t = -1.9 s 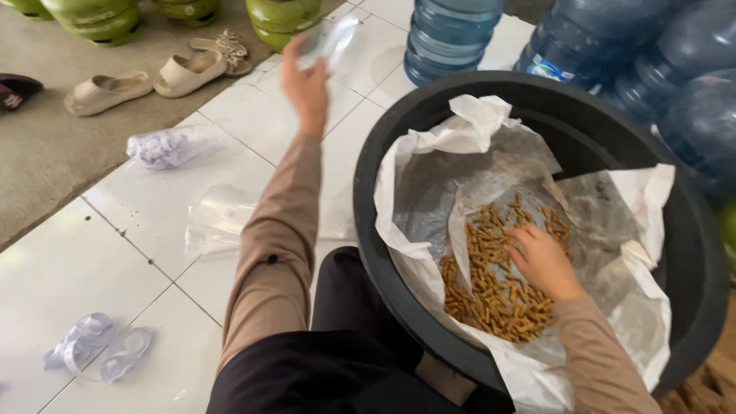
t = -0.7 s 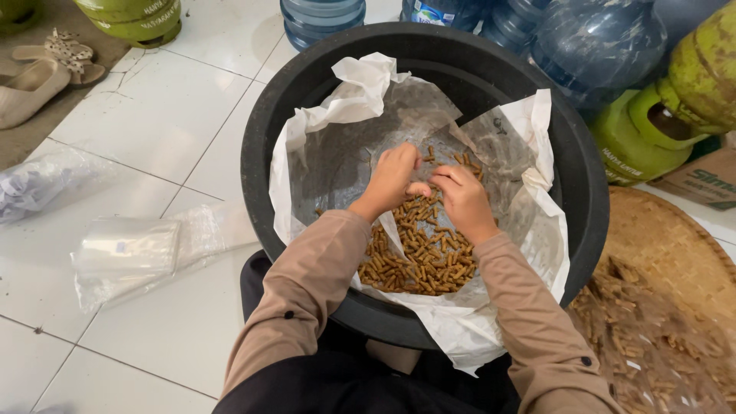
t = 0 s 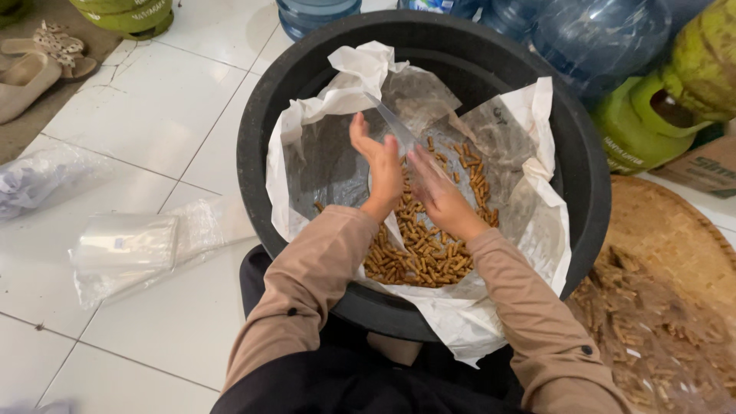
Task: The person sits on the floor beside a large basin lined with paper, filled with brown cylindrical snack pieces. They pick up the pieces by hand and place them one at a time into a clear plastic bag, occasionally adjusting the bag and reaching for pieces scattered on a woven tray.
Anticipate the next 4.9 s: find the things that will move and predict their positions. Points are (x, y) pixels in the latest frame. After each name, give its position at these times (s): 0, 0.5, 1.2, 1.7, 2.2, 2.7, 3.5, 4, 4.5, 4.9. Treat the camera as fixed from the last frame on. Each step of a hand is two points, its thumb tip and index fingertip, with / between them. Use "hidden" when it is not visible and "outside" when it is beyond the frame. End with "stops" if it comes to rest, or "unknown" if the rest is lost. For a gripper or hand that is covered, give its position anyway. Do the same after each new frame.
clear plastic bag: (403, 140) (414, 148) (363, 145) (376, 153) (376, 154) (375, 143) (392, 146) (396, 135) (390, 126) (357, 105)
handful of brown snack sticks: hidden hidden hidden hidden hidden (441, 265) (449, 120) (439, 97) (382, 145) (340, 127)
left hand: (388, 139)/(356, 115) (425, 138)/(407, 121) (306, 103)/(320, 97) (322, 113)/(336, 114) (325, 115)/(337, 123) (325, 126)/(339, 146) (333, 132)/(346, 149) (348, 136)/(367, 143) (342, 136)/(373, 136) (304, 130)/(333, 120)
right hand: (414, 192)/(410, 152) (416, 184)/(422, 141) (322, 250)/(310, 230) (395, 305)/(386, 296) (440, 304)/(416, 296) (451, 275)/(434, 273) (457, 139)/(435, 128) (431, 113)/(418, 101) (417, 81)/(410, 87) (388, 162)/(382, 153)

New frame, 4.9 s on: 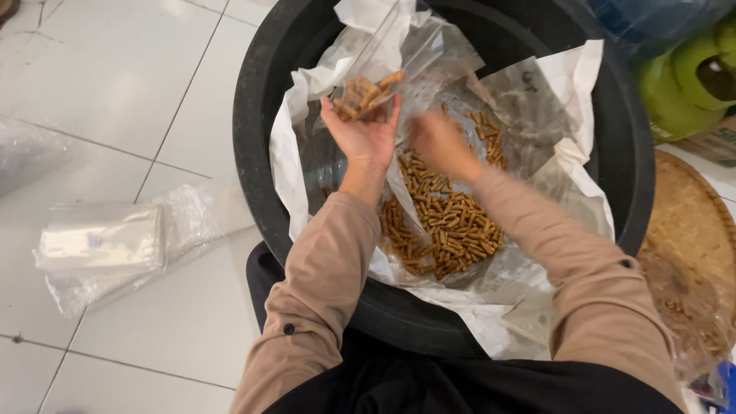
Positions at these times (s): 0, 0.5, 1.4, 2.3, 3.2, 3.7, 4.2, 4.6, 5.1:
clear plastic bag: (385, 67) (401, 84) (409, 91) (418, 99) (392, 83) (380, 101) (379, 108) (376, 110) (377, 89)
handful of brown snack sticks: (365, 95) (375, 106) (383, 110) (403, 118) hidden hidden hidden hidden hidden
handful of brown snack sticks: hidden hidden (466, 283) (488, 59) hidden hidden hidden hidden hidden
left hand: (324, 101)/(354, 85) (333, 103)/(368, 94) (342, 104)/(373, 99) (364, 107)/(400, 102) (315, 95)/(354, 77) (306, 101)/(349, 78) (308, 104)/(352, 84) (310, 103)/(352, 83) (323, 91)/(361, 69)
right hand: (418, 134)/(410, 123) (408, 268)/(395, 253) (480, 290)/(465, 288) (467, 67)/(460, 65) (337, 138)/(325, 129) (389, 231)/(389, 225) (364, 250)/(345, 240) (369, 254)/(360, 251) (390, 258)/(389, 253)

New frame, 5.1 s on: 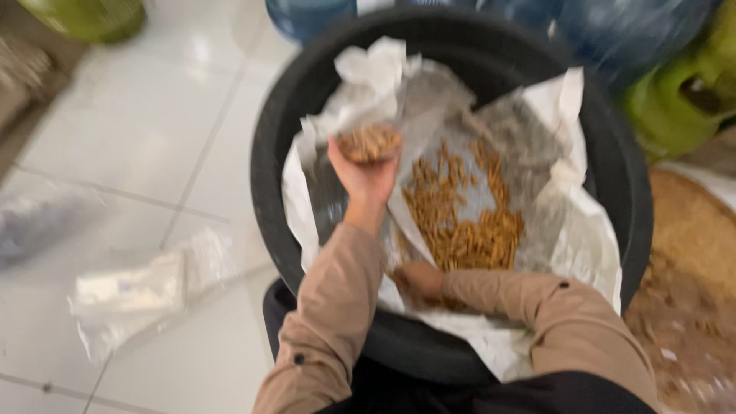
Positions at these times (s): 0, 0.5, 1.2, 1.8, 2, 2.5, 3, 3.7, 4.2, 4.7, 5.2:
clear plastic bag: (377, 133) (383, 128) (394, 135) (414, 148) (415, 153) (419, 168) (438, 176) (460, 183) (549, 185) (661, 270) (609, 291)
handful of brown snack sticks: hidden hidden (460, 204) (500, 184) (493, 186) (508, 167) hidden hidden hidden hidden hidden
left hand: (329, 139)/(361, 117) (332, 127)/(367, 105) (343, 129)/(376, 115) (363, 144)/(384, 140) (365, 146)/(387, 144) (375, 150)/(396, 151) (394, 151)/(425, 146) (455, 159)/(462, 155) (550, 226)/(549, 223) (484, 270)/(473, 243) (511, 272)/(504, 240)
right hand: (402, 292)/(401, 287) (426, 293)/(423, 291) (456, 190)/(452, 191) (497, 163)/(490, 162) (489, 169)/(484, 164) (517, 168)/(502, 156) (478, 188)/(465, 176) (482, 208)/(477, 167) (556, 218)/(576, 176) (662, 270)/(682, 256) (600, 272)/(611, 271)

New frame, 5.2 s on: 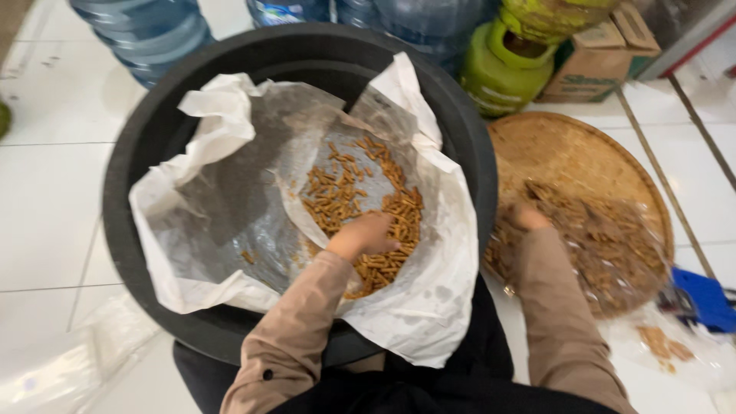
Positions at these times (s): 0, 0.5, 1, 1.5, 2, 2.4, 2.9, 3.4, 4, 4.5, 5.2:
clear plastic bag: hidden hidden hidden hidden outside (332, 117) (321, 182) (319, 174) (313, 172) (309, 156) (296, 149)
left hand: (401, 246)/(392, 219) (63, 297)/(35, 292) (50, 342)/outside (36, 402)/outside outside (308, 121)/(313, 115) (310, 165)/(310, 156) (308, 160)/(305, 156) (319, 172)/(314, 167) (306, 154)/(300, 174) (258, 137)/(269, 143)
right hand: (492, 221)/(504, 217) (390, 184)/(387, 156) (362, 165)/(351, 141) (328, 228)/(321, 208) (352, 212)/(347, 194) (359, 140)/(362, 114) (339, 152)/(338, 133) (333, 158)/(329, 141) (334, 157)/(331, 136) (337, 153)/(334, 135) (314, 180)/(307, 161)

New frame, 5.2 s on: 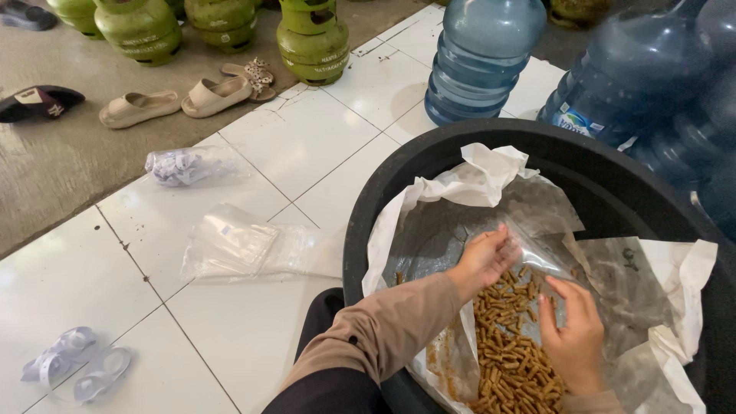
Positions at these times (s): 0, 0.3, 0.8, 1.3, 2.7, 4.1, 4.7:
clear plastic bag: (531, 251) (522, 233) (529, 233) (554, 256) (472, 231) (541, 295) (501, 238)
left hand: (507, 218)/(510, 228) (489, 205)/(491, 205) (536, 267)/(552, 255) (567, 323)/(597, 308) (448, 204)/(455, 207) (504, 244)/(508, 256) (461, 217)/(480, 231)
right hand: (544, 298)/(552, 279) (544, 297)/(553, 280) (544, 298)/(548, 273) (576, 289)/(589, 261) (512, 253)/(529, 242) (500, 405)/(493, 370) (529, 393)/(504, 371)

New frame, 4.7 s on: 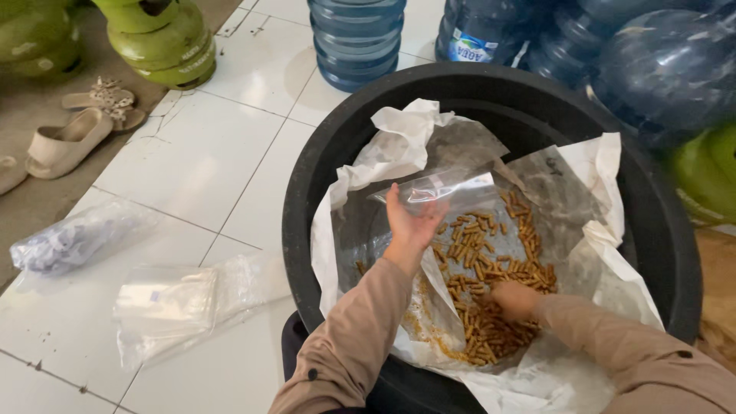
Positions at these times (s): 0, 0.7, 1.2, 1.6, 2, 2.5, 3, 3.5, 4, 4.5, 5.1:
handful of brown snack sticks: (495, 301) (484, 157) (426, 198) (418, 205) (412, 205) (415, 205) (420, 208) (422, 210) hidden hidden hidden
handful of brown snack sticks: hidden hidden hidden hidden hidden (483, 319) (521, 207) (489, 160) (423, 201) hidden hidden
left hand: (394, 184)/(416, 188) (395, 189)/(421, 197) (390, 191)/(417, 183) (388, 193)/(415, 188) (380, 194)/(407, 190) (385, 191)/(412, 186) (389, 192)/(413, 190) stops
right hand: (504, 313)/(478, 303) (476, 181)/(470, 166) (466, 166)/(453, 152) (466, 203)/(479, 186) (445, 261)/(450, 246) (487, 334)/(466, 313) (515, 191)/(514, 184) (495, 145)/(504, 133) (515, 159)/(512, 155) (443, 280)/(437, 258) (414, 291)/(410, 278)

